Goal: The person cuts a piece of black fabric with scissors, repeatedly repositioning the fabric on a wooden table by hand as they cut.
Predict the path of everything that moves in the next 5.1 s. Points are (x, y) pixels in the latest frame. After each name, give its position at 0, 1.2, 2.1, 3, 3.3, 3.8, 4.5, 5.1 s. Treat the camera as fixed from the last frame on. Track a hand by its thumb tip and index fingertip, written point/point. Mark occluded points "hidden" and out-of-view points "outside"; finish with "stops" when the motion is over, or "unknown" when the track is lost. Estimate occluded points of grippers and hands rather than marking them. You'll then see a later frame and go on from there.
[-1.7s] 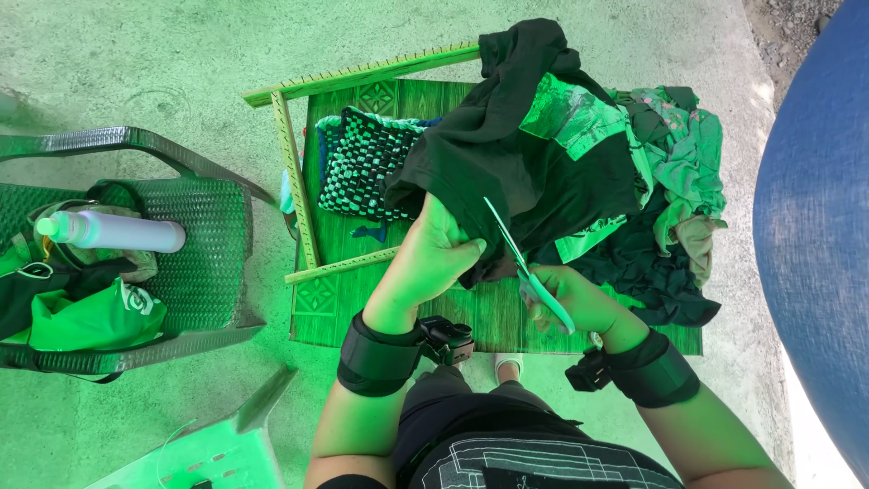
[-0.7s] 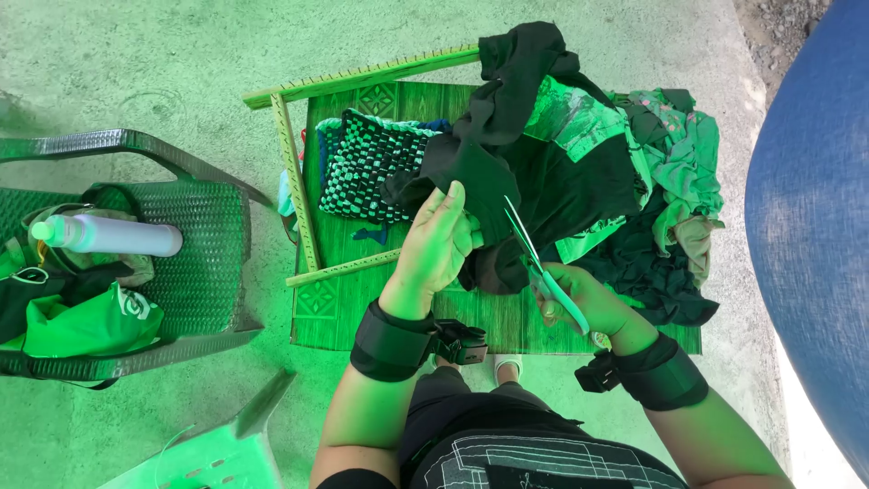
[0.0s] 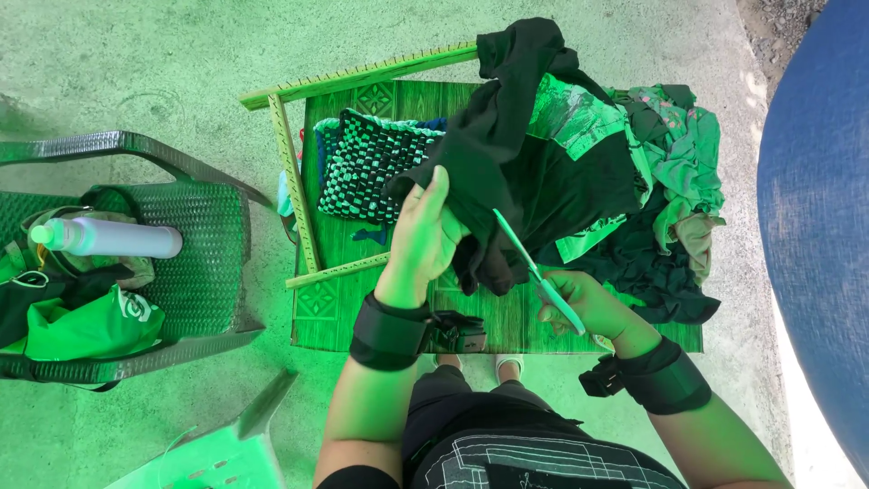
black printed T-shirt fabric: (519, 153) (524, 159) (528, 157) (528, 156) (529, 157) (526, 161) (533, 165) (536, 165)
left hand: (438, 169)/(465, 162) (513, 254)/(526, 205) (460, 198)/(470, 233) (499, 226)/(496, 235) (514, 247)/(476, 267) (456, 195)/(478, 189) (503, 234)/(509, 222) (507, 243)/(503, 214)

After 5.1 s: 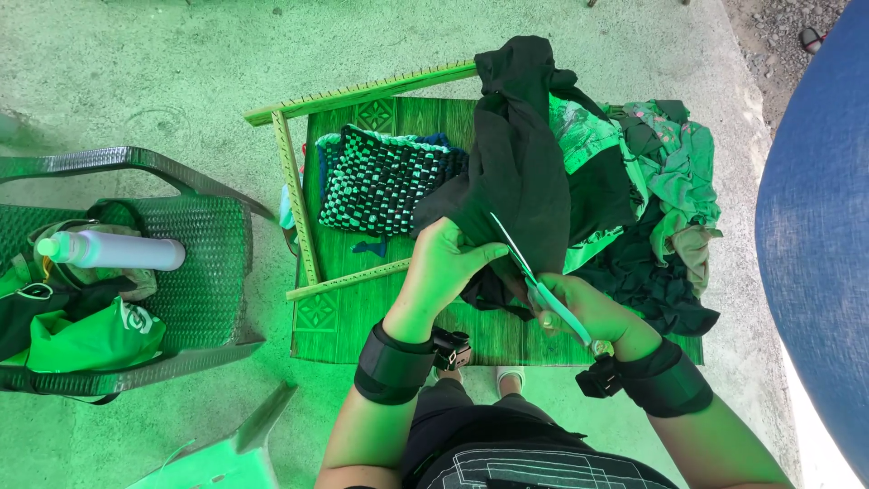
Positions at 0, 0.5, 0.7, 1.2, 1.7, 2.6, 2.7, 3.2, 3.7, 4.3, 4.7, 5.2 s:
left hand: (504, 250)/(499, 222) (498, 252)/(490, 218) (503, 254)/(491, 224) (481, 223)/(477, 199) (512, 255)/(502, 223) (466, 210)/(469, 226) (468, 210)/(469, 227) (516, 253)/(510, 203) (438, 198)/(464, 195) (493, 243)/(467, 239) (503, 252)/(478, 247) (441, 200)/(457, 215)
right hand: (536, 321)/(538, 307) (543, 328)/(532, 313) (548, 324)/(535, 312) (542, 329)/(539, 313) (543, 311)/(529, 300) (538, 317)/(536, 303) (540, 310)/(536, 299) (546, 310)/(539, 309) (539, 320)/(543, 307) (551, 318)/(543, 311) (552, 304)/(536, 299) (542, 322)/(544, 307)

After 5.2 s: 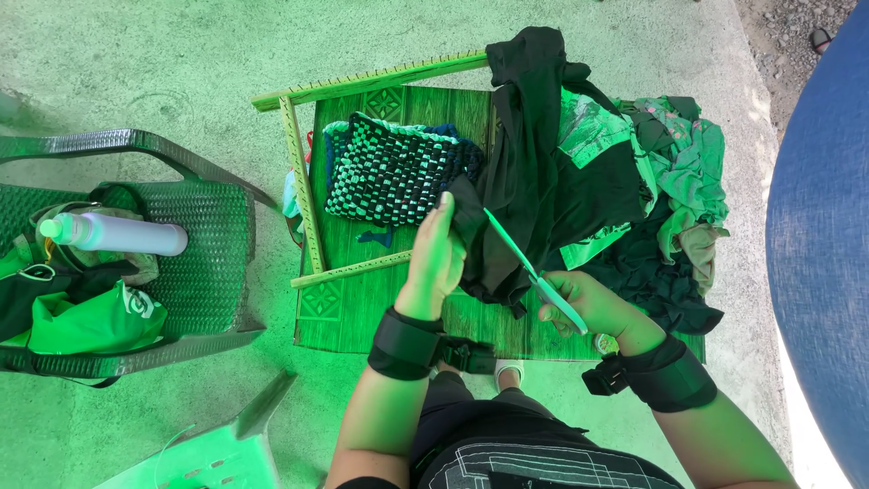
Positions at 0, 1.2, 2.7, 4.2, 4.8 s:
scissors with light teal handles: (531, 270) (536, 273) (547, 283) (539, 271) (538, 266)
left hand: (444, 196)/(459, 212) (499, 249)/(493, 206) (451, 212)/(469, 220) (499, 246)/(492, 202) (505, 252)/(500, 208)

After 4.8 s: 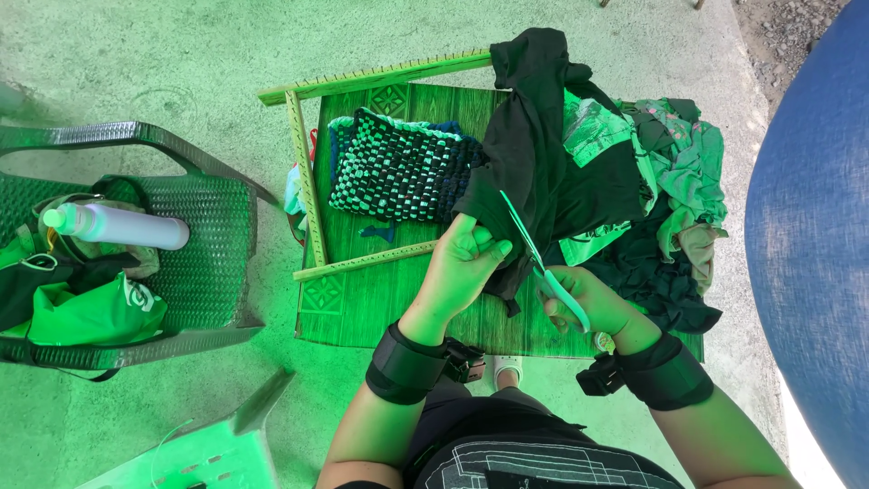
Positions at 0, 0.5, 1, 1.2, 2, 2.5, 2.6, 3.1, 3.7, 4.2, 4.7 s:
scissors with light teal handles: (540, 264) (543, 268) (534, 271) (540, 270) (541, 272) (537, 266) (535, 271) (541, 273) (532, 275) (534, 276) (523, 271)
black printed T-shirt fabric: (542, 166) (541, 166) (546, 167) (544, 165) (541, 165) (542, 166) (541, 166) (528, 142) (521, 152) stops
left hand: (509, 249)/(504, 205) (510, 241)/(492, 240) (479, 208)/(475, 178) (507, 236)/(499, 196) (503, 229)/(496, 214) (511, 239)/(501, 229) (448, 203)/(490, 207) (439, 207)/(452, 185) (459, 211)/(481, 226) (452, 215)/(464, 205) (479, 236)/(447, 193)

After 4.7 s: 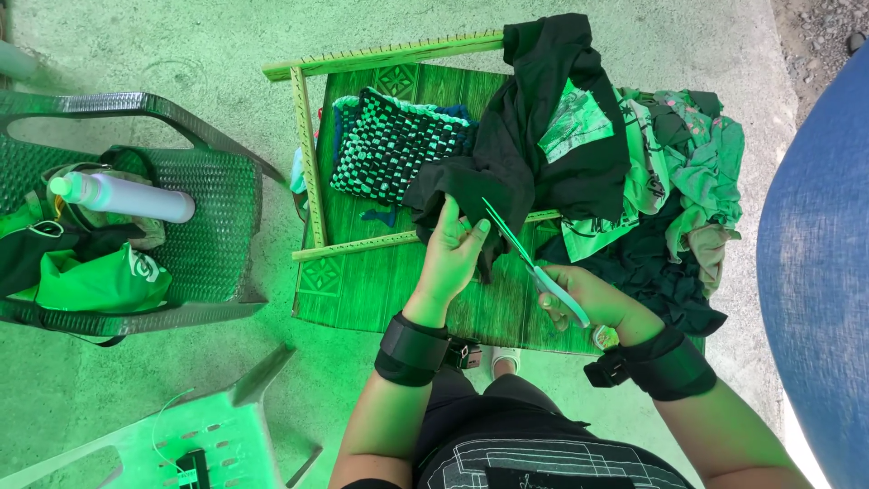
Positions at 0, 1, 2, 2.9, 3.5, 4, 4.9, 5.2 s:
black printed T-shirt fabric: (532, 141) (527, 139) (533, 138) (548, 136) stops
left hand: (487, 225)/(457, 180) (433, 203)/(460, 204) (504, 241)/(492, 202) (478, 199)/(494, 206) (525, 246)/(529, 205) (464, 176)/(487, 181) (510, 217)/(515, 193) (525, 236)/(528, 194)
right hand: (540, 301)/(539, 295) (536, 307)/(540, 296) (536, 297)/(540, 290) (548, 311)/(548, 296) (547, 303)/(544, 295) (552, 315)/(554, 303) (549, 307)/(544, 297) (553, 303)/(544, 298)

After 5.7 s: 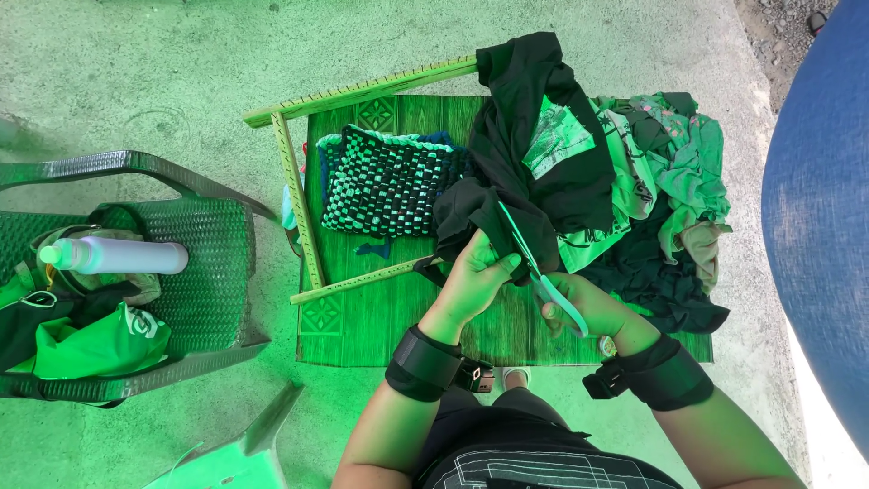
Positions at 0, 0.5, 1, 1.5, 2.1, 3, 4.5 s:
scissors with light teal handles: (534, 269) (536, 280) (530, 277) (530, 290) (527, 294) (522, 284) (514, 260)
left hand: (518, 259)/(516, 220) (423, 203)/(449, 198) (470, 220)/(441, 185) (441, 218)/(462, 209) (459, 230)/(478, 227) (492, 280)/(491, 230) (499, 262)/(471, 207)
right hand: (544, 313)/(540, 306) (547, 322)/(548, 311) (544, 316)/(552, 309) (548, 329)/(563, 320) (538, 330)/(539, 318) (531, 318)/(533, 317) (531, 295)/(519, 293)

